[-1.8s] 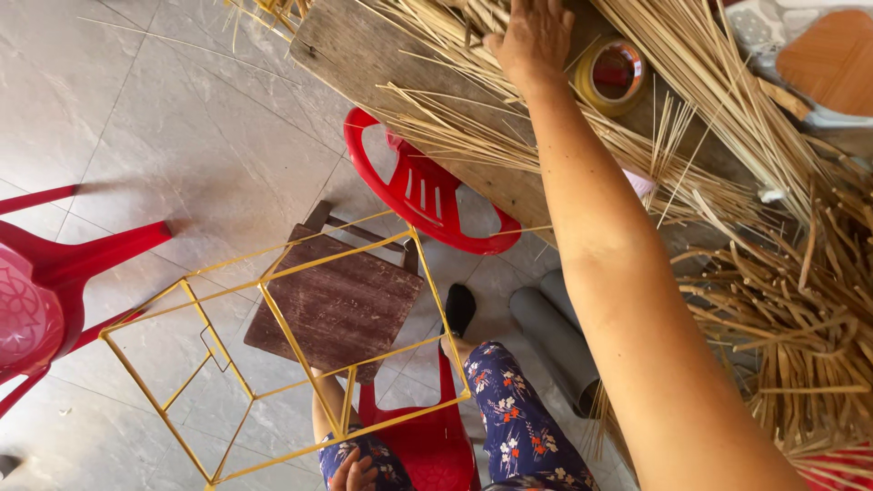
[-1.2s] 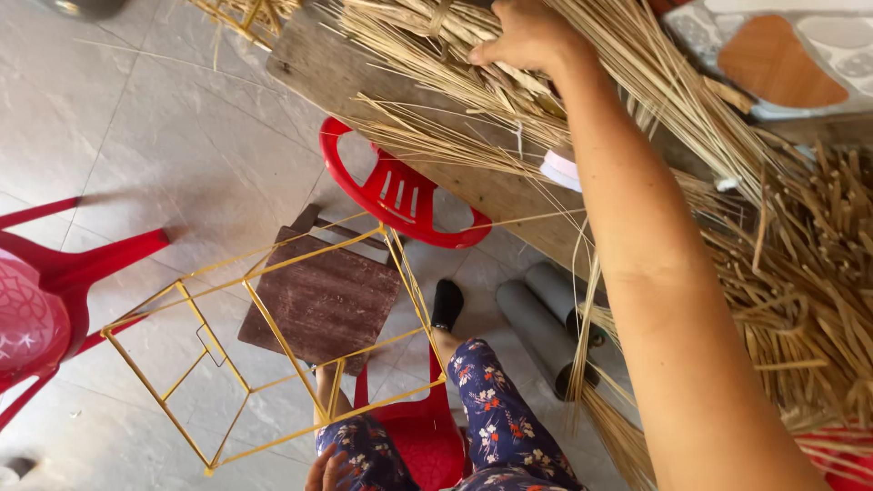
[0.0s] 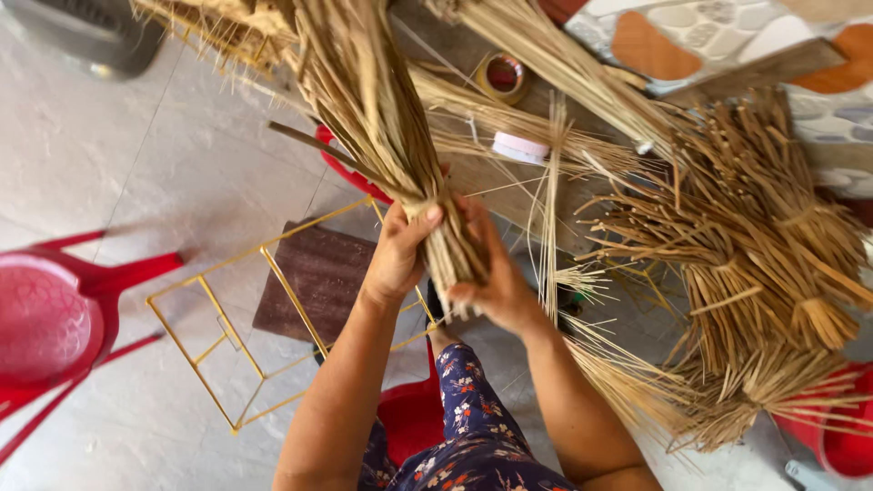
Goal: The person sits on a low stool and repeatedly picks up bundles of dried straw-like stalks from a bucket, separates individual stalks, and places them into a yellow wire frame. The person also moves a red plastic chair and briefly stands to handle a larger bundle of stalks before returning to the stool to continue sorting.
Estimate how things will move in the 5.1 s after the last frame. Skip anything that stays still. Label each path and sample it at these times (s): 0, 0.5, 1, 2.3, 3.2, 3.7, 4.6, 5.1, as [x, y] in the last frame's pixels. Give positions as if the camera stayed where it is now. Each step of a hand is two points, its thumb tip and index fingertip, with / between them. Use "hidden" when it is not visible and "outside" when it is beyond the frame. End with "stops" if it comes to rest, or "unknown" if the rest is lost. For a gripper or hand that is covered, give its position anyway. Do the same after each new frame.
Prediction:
tied bundle of dried stalks: [385, 123] [303, 321] [532, 465] [871, 420] [764, 268] [803, 197] [833, 117] [760, 67]
handful of flat dried stalks: hidden hidden [705, 487] outside outside outside outside [751, 268]
left hand: [434, 210]/[443, 174] [316, 424]/[390, 366] outside/[555, 474] outside/[846, 444] [792, 360]/[776, 321] [827, 266]/[797, 237] outside/[836, 179] [816, 112]/[791, 106]
right hand: [445, 293]/[476, 202] [437, 450]/[447, 391] outside outside outside/[839, 220] outside [799, 293]/[808, 290] [746, 357]/[762, 358]

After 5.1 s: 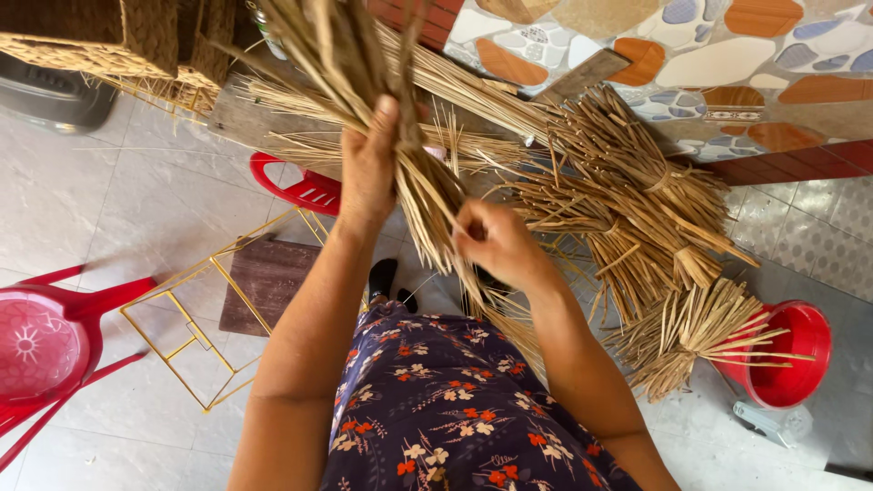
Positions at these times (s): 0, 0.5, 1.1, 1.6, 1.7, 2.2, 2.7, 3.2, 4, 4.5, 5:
tied bundle of dried stalks: [357, 82] [343, 80] [405, 100] [416, 108] [414, 112] [247, 85] [377, 103] [303, 100] [327, 82] [327, 82] hidden
handful of flat dried stalks: [443, 191] [600, 180] [480, 135] [479, 142] [475, 139] [497, 239] [470, 157] [465, 174] [585, 236] [579, 311] [695, 469]
left hand: [383, 100]/[402, 97] [346, 97]/[392, 97] [429, 149]/[442, 133] [439, 156]/[443, 131] [438, 167]/[441, 136] [274, 112]/[300, 106] [423, 167]/[425, 146] [349, 124]/[347, 117] [365, 51]/[367, 60] [585, 344]/[578, 360] [718, 476]/[709, 490]
right hand: [451, 245]/[462, 245] [573, 250]/[556, 221] [453, 202]/[457, 204] [463, 204]/[458, 203] [465, 200]/[459, 208] [500, 276]/[497, 293] [444, 201]/[446, 197] [458, 228]/[455, 229] [558, 265]/[544, 268] [550, 355]/[537, 352] outside

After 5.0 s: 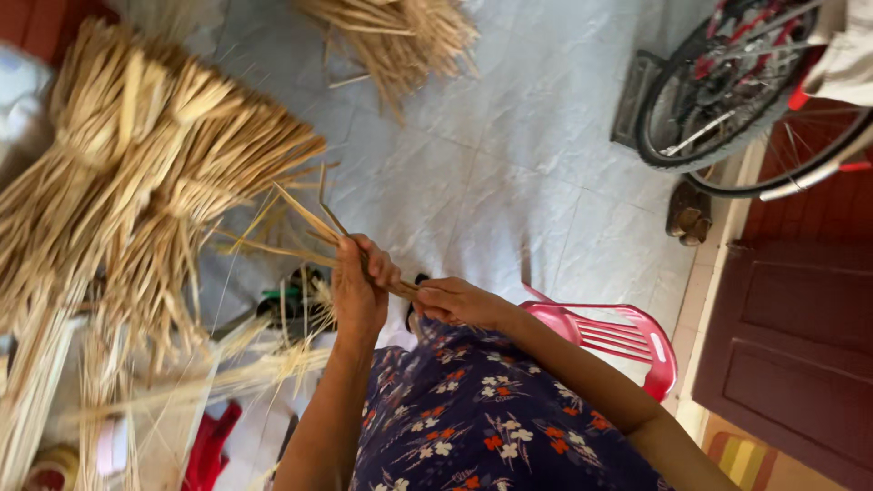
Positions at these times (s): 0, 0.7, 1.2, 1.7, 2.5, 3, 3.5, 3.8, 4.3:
handful of flat dried stalks: [348, 252] [509, 78] outside outside outside outside outside outside outside
left hand: [338, 243]/[364, 248] outside outside outside outside outside outside outside outside
right hand: [420, 293]/[421, 315] [560, 102]/[559, 124] outside outside outside outside outside outside outside

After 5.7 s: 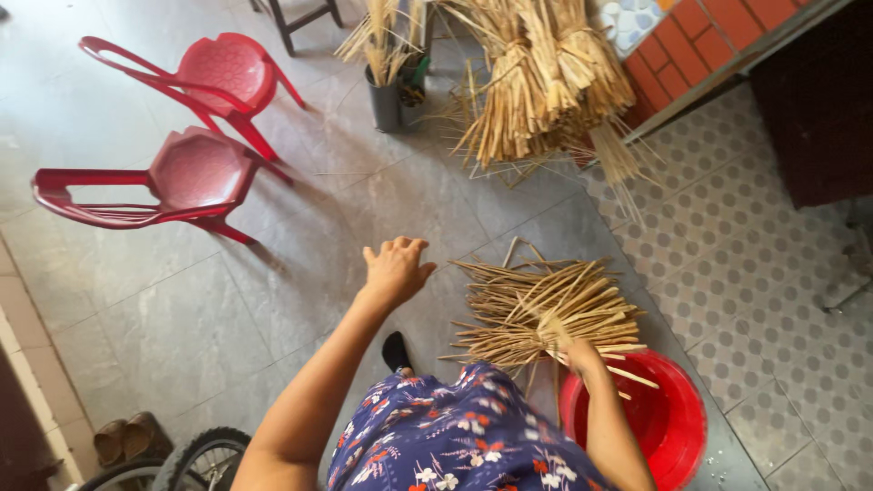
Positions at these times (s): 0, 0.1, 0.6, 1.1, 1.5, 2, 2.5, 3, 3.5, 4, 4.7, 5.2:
handful of flat dried stalks: [557, 331] [520, 269] [489, 148] outside outside outside outside outside outside outside outside outside
red round-backed plastic chair: [221, 75] [221, 75] [221, 75] [221, 75] [221, 75] [211, 56] [204, 37] [179, 10] [137, 10] outside [247, 5] [248, 43]
left hand: [436, 267]/[429, 244] [409, 259]/[401, 233] [322, 170]/[311, 151] [267, 133]/[259, 124] [184, 44]/[173, 36] [131, 24]/[91, 21] [139, 16]/[93, 17] outside outside outside [247, 16]/[265, 21] [245, 52]/[261, 56]
right hand: [547, 329]/[552, 346] [523, 281]/[522, 293] [487, 154]/[488, 164] outside outside outside outside outside outside outside outside outside

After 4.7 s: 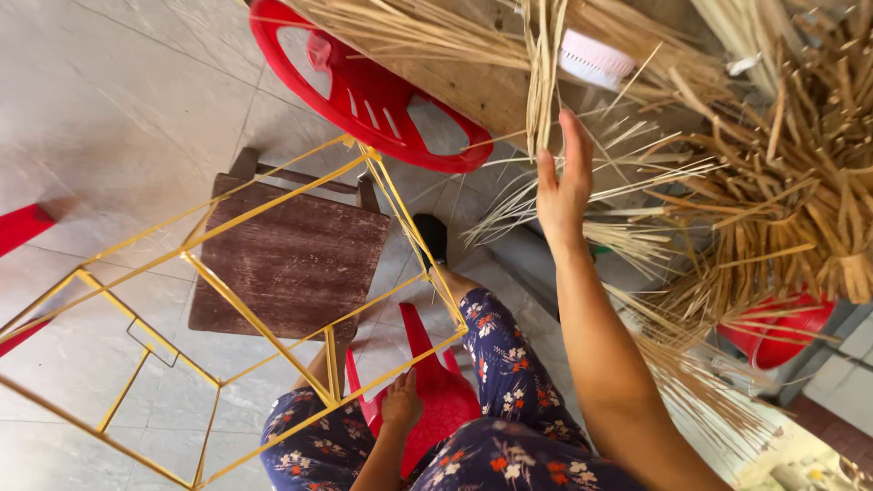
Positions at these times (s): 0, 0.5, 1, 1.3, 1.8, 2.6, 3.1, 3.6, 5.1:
bunch of thin pale sticks: [546, 184] [546, 184] [546, 184] [546, 184] [546, 184] [583, 154] [507, 299] [625, 210] [613, 312]
yellow wire frame: [252, 314] [252, 314] [252, 314] [252, 314] [252, 314] [252, 314] [252, 314] [252, 314] [308, 353]
red round-backed plastic chair: [434, 402] [425, 393] [410, 329] [409, 339] hidden hidden hidden hidden [405, 355]
dark wooden stool: [289, 259] [289, 259] [289, 259] [289, 259] [289, 259] [289, 259] [289, 259] [289, 259] [314, 295]
left hand: [422, 393]/[414, 355] [422, 396]/[412, 363] [411, 342]/[405, 327] [398, 346]/[401, 332] [525, 290]/[518, 264] [561, 219]/[542, 208] [529, 309]/[541, 302] [509, 372]/[509, 339] [356, 310]/[338, 302]
right hand: [542, 149]/[565, 111] [488, 268]/[485, 258] [469, 239]/[465, 232] [497, 248]/[500, 232] [505, 221]/[565, 204] [500, 228]/[517, 206] [515, 341]/[505, 327] [603, 264]/[593, 253] [451, 308]/[452, 278]

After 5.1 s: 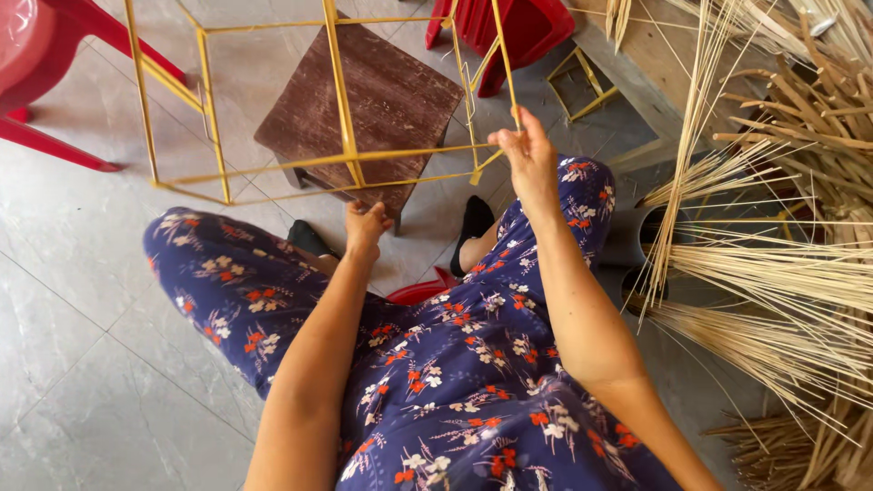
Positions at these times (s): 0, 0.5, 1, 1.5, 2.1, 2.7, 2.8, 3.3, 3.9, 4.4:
yellow wire frame: [334, 95] [387, 168] [381, 153] [385, 135] stops
red round-backed plastic chair: [420, 289] [435, 297] [423, 294] [428, 295] [430, 294] [424, 296] [423, 297] [424, 300] [394, 274] hidden
dark wooden stool: [359, 112] [394, 170] stops
single flat dried stalk: hidden hidden hidden hidden outside outside outside outside [597, 203] [357, 297]
left hand: [387, 191]/[371, 184] [440, 245]/[437, 243] [431, 258]/[431, 253] [434, 264]/[433, 264] [433, 264]/[432, 266] [423, 264]/[422, 266] [422, 267]/[420, 267] [420, 273]/[415, 271] [409, 324]/[412, 293] [349, 298]/[354, 285]
right hand: [502, 128]/[509, 104] [574, 186]/[567, 168] [565, 183]/[555, 167] [625, 15]/outside [655, 17]/[656, 16] [664, 46]/[667, 41] [662, 45]/[673, 42] [673, 31]/[687, 31] [634, 258]/[657, 236] [386, 315]/[379, 300]

